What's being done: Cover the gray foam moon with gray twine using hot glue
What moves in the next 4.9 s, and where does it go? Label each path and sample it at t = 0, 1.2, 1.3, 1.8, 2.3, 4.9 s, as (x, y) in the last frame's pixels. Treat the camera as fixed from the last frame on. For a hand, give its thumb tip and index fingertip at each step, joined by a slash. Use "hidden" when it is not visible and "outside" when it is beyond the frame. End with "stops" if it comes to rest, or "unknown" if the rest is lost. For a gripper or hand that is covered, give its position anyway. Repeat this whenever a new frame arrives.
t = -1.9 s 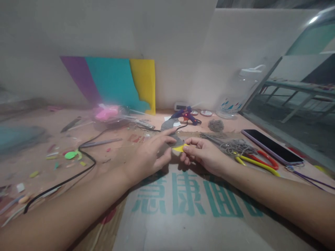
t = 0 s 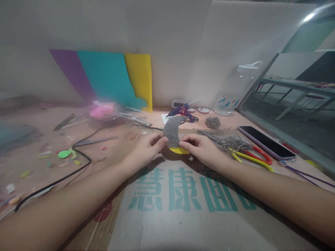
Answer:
left hand: (170, 139)/(169, 144) (169, 139)/(170, 143) (167, 138)/(167, 134) (169, 147)/(177, 137) (168, 147)/(176, 139) (167, 139)/(163, 145)
right hand: (178, 144)/(179, 147) (177, 148)/(182, 152) (177, 147)/(183, 152) (177, 148)/(184, 151) (177, 148)/(182, 151) (187, 132)/(183, 130)

